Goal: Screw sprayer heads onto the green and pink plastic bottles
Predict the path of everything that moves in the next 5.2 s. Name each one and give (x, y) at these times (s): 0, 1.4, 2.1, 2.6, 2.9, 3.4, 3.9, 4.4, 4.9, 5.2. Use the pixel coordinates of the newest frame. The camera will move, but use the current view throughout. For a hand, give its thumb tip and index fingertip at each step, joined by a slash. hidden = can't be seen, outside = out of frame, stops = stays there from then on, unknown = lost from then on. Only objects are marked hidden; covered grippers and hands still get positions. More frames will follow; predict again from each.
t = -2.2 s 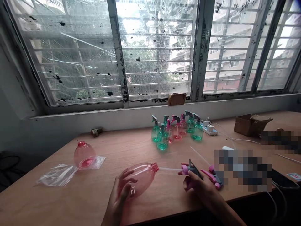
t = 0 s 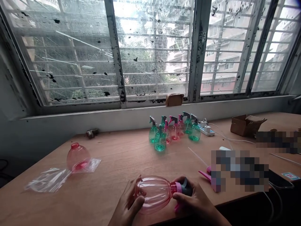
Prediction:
left hand: (140, 195)/(141, 175) (142, 200)/(139, 175) (149, 210)/(139, 174) (143, 199)/(137, 173) (145, 202)/(138, 173) (146, 208)/(140, 174) (148, 210)/(140, 174) (143, 205)/(138, 175) (143, 198)/(138, 172) (147, 207)/(139, 174)

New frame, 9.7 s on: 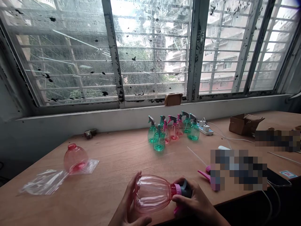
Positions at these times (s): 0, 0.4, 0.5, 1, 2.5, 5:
pink translucent plastic bottle: (153, 193) (154, 193) (154, 193) (154, 189) (154, 192) (142, 200)
pink and grey sprayer head: (184, 190) (184, 189) (184, 189) (184, 188) (185, 189) (168, 176)
left hand: (146, 212)/(139, 174) (145, 210)/(136, 173) (147, 211)/(139, 174) (141, 199)/(138, 173) (140, 204)/(138, 175) (122, 206)/(145, 181)

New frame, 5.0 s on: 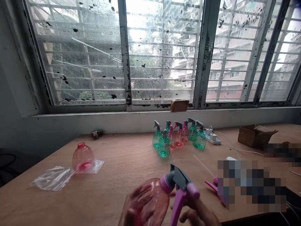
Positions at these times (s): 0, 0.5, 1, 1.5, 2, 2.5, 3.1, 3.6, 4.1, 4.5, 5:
pink translucent plastic bottle: (150, 204) (185, 157) (183, 148) stops
pink and grey sprayer head: (179, 181) (195, 141) (184, 134) stops
pink translucent plastic bottle: (84, 158) (84, 158) (84, 158) (90, 155) (140, 196) (149, 194) (144, 188) (150, 195) (154, 197) (161, 192) (162, 198)
pink and grey sprayer head: (222, 190) (222, 190) (222, 190) (221, 188) (204, 201) (178, 188) (212, 169) (207, 172) (189, 180) (192, 183) (195, 188)
left hand: (129, 208)/(151, 186) outside/(149, 189) (105, 152)/(90, 136) (95, 154)/(83, 147) (139, 204)/(134, 180) (149, 205)/(137, 178) (146, 198)/(134, 176) (148, 210)/(139, 178) (151, 216)/(143, 180) (159, 212)/(147, 175) (159, 217)/(149, 179)

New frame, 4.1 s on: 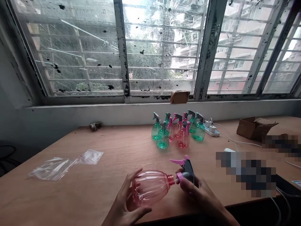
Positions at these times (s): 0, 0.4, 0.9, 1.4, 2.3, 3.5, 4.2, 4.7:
pink translucent plastic bottle: (151, 187) (158, 183) (160, 188) (160, 188) (162, 184) (160, 188) stops
pink and grey sprayer head: (186, 171) (190, 174) (192, 179) (196, 179) (196, 181) (196, 184) (196, 185) (197, 186)
left hand: (149, 205)/(141, 172) (156, 201)/(144, 167) (156, 206)/(147, 170) (149, 199)/(147, 172) (149, 200)/(142, 169) (150, 202)/(144, 170) (152, 205)/(144, 170) (149, 203)/(145, 169)
right hand: (182, 177)/(177, 176) (180, 185)/(178, 176) (181, 188)/(179, 181) (182, 184)/(179, 177) (181, 186)/(179, 186) (180, 189)/(181, 189) (180, 189)/(182, 185) (180, 189)/(182, 186)

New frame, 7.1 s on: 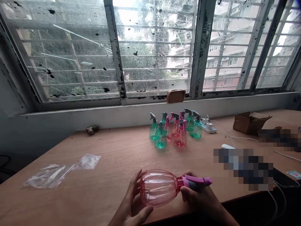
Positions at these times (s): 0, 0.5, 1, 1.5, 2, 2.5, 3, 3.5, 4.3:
left hand: (147, 202)/(141, 170) (145, 195)/(142, 170) (144, 194)/(142, 170) (147, 202)/(145, 172) (149, 201)/(142, 171) (149, 203)/(143, 172) (149, 202)/(143, 171) (148, 203)/(143, 171) (145, 201)/(142, 170)

